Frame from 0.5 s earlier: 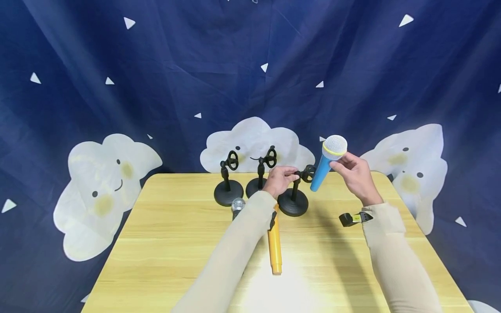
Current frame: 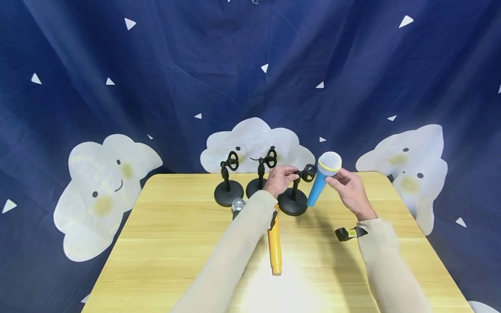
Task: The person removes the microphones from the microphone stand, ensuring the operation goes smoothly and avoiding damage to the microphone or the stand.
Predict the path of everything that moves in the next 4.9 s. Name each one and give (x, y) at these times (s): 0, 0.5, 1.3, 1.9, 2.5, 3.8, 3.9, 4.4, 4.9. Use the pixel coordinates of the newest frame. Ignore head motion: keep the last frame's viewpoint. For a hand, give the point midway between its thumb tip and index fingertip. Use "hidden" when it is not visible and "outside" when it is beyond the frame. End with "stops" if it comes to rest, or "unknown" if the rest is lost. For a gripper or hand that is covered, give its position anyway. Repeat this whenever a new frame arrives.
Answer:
blue toy microphone: (323, 178) (317, 191) (312, 207) (307, 215) (305, 218) (302, 232) stops
right hand: (324, 175) (318, 188) (313, 203) (308, 209) (304, 210) (300, 222) stops

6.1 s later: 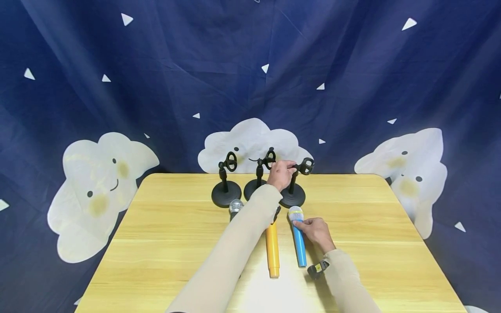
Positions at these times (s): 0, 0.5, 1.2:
right hand: (297, 227) (297, 227) (305, 216)

